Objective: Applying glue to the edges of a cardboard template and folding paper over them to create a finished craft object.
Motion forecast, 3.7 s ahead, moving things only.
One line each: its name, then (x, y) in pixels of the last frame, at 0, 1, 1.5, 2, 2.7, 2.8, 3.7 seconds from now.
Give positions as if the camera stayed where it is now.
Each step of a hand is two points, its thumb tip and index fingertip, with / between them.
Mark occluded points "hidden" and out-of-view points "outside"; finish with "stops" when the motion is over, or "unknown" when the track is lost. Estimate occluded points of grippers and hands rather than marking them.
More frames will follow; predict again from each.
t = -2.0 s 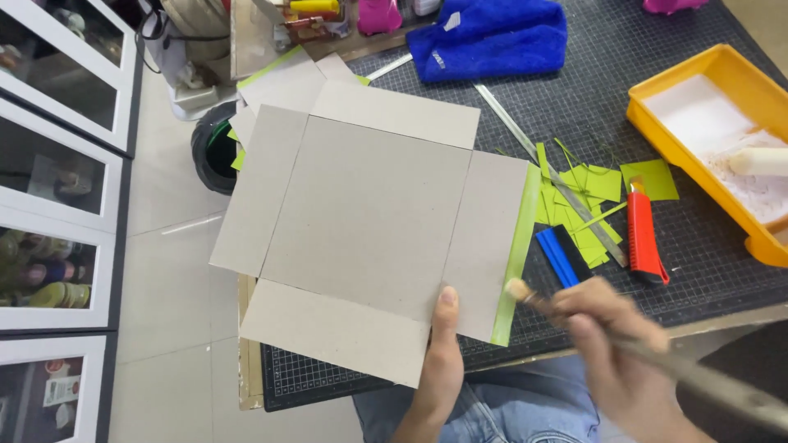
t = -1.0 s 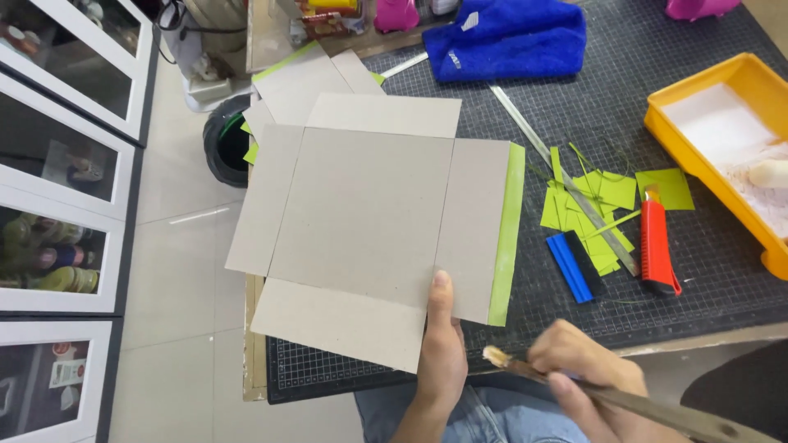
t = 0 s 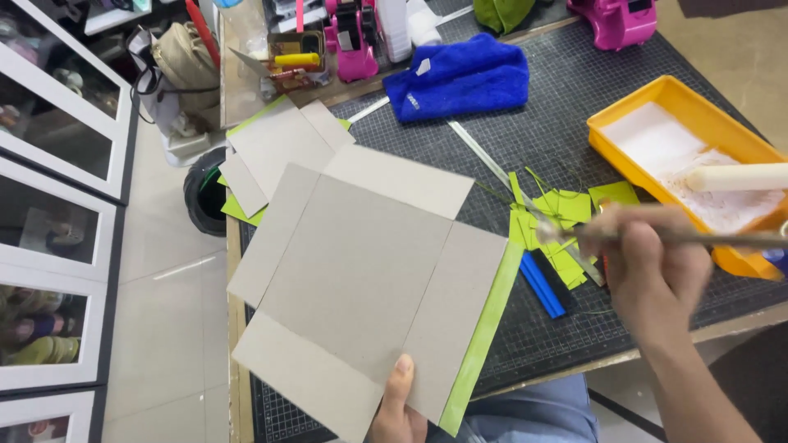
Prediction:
grey cardboard box template covered with green paper: (359, 283) (372, 281) hidden hidden (347, 243) (352, 249) (384, 240)
wooden-handled glue brush: (677, 237) (680, 279) (669, 282) (647, 334) (615, 390) (580, 425) (634, 356)
left hand: (408, 350)/(389, 331) (400, 344)/(375, 323) unknown
right hand: (592, 244)/(573, 247) (597, 263)/(579, 266) (627, 269)/(607, 259) (579, 304)/(558, 293) (562, 378)/(539, 369) (533, 411)/(519, 408) (604, 353)/(576, 332)

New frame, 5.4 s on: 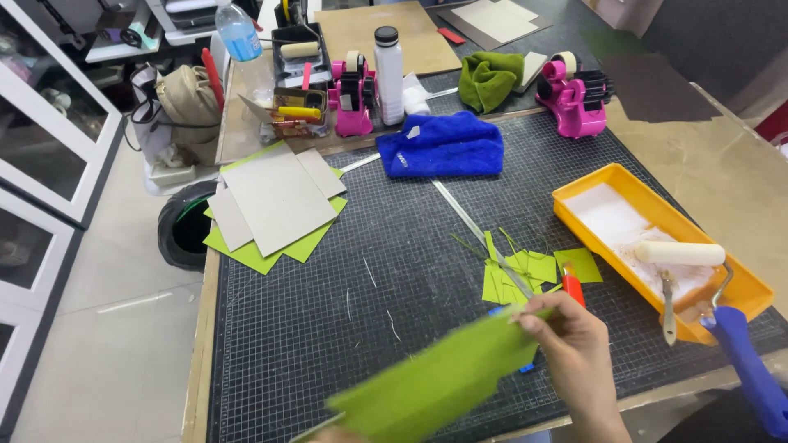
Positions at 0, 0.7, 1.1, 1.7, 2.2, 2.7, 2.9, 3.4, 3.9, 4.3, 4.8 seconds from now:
blue and black squeegee: (527, 365) (527, 365) (474, 306) (357, 278) (338, 303) (317, 322) (370, 295) (462, 266) (463, 266) (524, 301) (524, 301)
right hand: (520, 318)/(520, 317) (526, 300)/(531, 287) (510, 331)/(529, 314) (442, 290)/(450, 263) (407, 316)/(416, 286) (370, 329)/(378, 298) (405, 309)/(414, 280) (476, 282)/(481, 254) (478, 287)/(476, 257) (453, 302)/(459, 277) (446, 301)/(464, 269)

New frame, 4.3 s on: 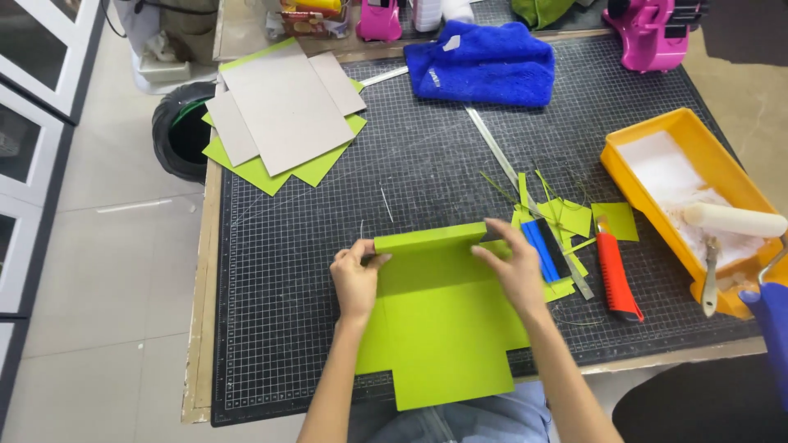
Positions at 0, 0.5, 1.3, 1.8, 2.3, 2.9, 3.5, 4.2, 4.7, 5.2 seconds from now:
grey cardboard box template covered with green paper: (441, 315) (446, 318) (450, 331) (457, 309) (443, 306) (443, 311) (444, 323) (440, 325) stops
left hand: (388, 257)/(383, 250) (462, 248)/(472, 239) (465, 239)/(467, 238) (455, 246)/(466, 237) (393, 249)/(413, 249) (394, 248)/(392, 241) (393, 248)/(391, 248) stops
right hand: (473, 252)/(483, 226) (465, 249)/(489, 218) (482, 247)/(474, 240) (494, 235)/(482, 246) (493, 232)/(477, 244) (478, 235)/(478, 237) (476, 241)/(477, 241) (425, 249)/(431, 255) (450, 243)/(450, 248) (412, 246)/(417, 255)

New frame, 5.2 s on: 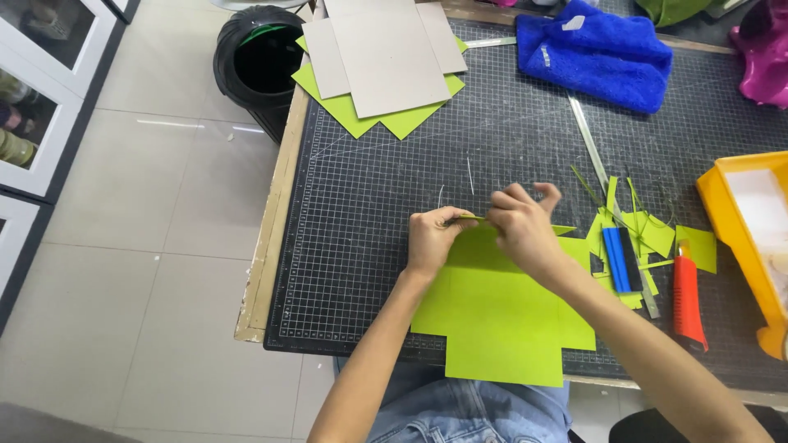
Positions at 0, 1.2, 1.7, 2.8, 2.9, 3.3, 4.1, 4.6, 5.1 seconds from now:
grey cardboard box template covered with green paper: (502, 302) (508, 300) (520, 300) (524, 299) (525, 302) (523, 303) (516, 298) (510, 306) (455, 191)
blue and black squeegee: (622, 260) (622, 260) (622, 247) (585, 206) (589, 211) (567, 222) (464, 209) (501, 212) (578, 279)
left hand: (476, 219)/(475, 217) (471, 224)/(476, 218) (475, 227)/(475, 221) (472, 231)/(470, 225) (472, 231)/(469, 226) (472, 232)/(468, 227) (464, 227)/(465, 228) (471, 234)/(466, 229) (458, 246)/(464, 250)
right hand: (493, 218)/(496, 229) (538, 222)/(540, 225) (611, 252)/(645, 236) (573, 215)/(593, 191) (584, 215)/(595, 199) (575, 220)/(567, 218) (464, 218)/(466, 192) (496, 220)/(498, 182) (584, 266)/(575, 249)

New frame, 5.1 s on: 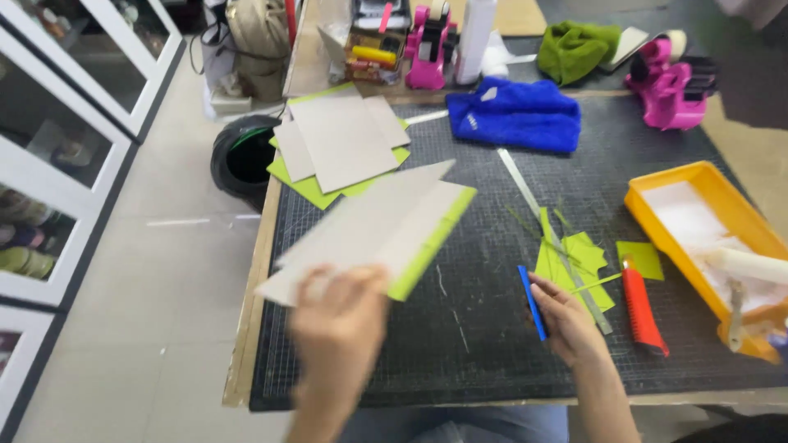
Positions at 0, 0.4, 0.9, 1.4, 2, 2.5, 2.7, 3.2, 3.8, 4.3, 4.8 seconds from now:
grey cardboard box template covered with green paper: (369, 236) (410, 276) (410, 276) (411, 259) (412, 257) (412, 257) (412, 257) (413, 257) (415, 260) (398, 285) (399, 289)
blue and black squeegee: (533, 303) (563, 304) (517, 284) (491, 285) (482, 287) (468, 283) (471, 304) (451, 317) (442, 335) (518, 295) (497, 298)
left hand: (379, 278)/(383, 281) (448, 319)/(446, 310) (472, 274)/(478, 250) (475, 275)/(487, 253) (472, 270)/(481, 248) (455, 261)/(463, 240) (454, 262)/(463, 240) (457, 262)/(465, 241) (463, 261)/(469, 241) (450, 272)/(448, 244) (448, 277)/(443, 247)
right hand: (534, 290)/(526, 277) (564, 303)/(567, 283) (519, 296)/(511, 272) (503, 292)/(490, 280) (494, 290)/(487, 287) (483, 286)/(476, 280) (482, 302)/(476, 300) (466, 319)/(458, 315) (452, 333)/(446, 328) (514, 307)/(515, 279) (501, 304)/(496, 282)

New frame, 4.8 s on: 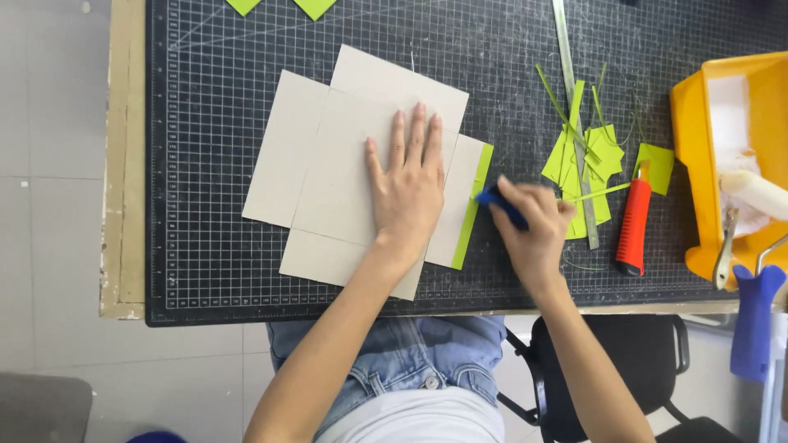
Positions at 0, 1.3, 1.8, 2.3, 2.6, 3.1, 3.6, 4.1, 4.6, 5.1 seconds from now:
blue and black squeegee: (501, 204) (487, 206) (477, 193) (491, 192) (483, 172) (497, 185) (486, 179) (516, 174) (501, 166) (495, 156)
right hand: (495, 204)/(500, 179) (493, 206)/(488, 196) (488, 190)/(484, 187) (495, 190)/(494, 184) (485, 176)/(486, 166) (501, 181)/(503, 174) (493, 179)/(490, 172) (499, 172)/(502, 156) (492, 164)/(493, 151) (492, 159)/(494, 138)

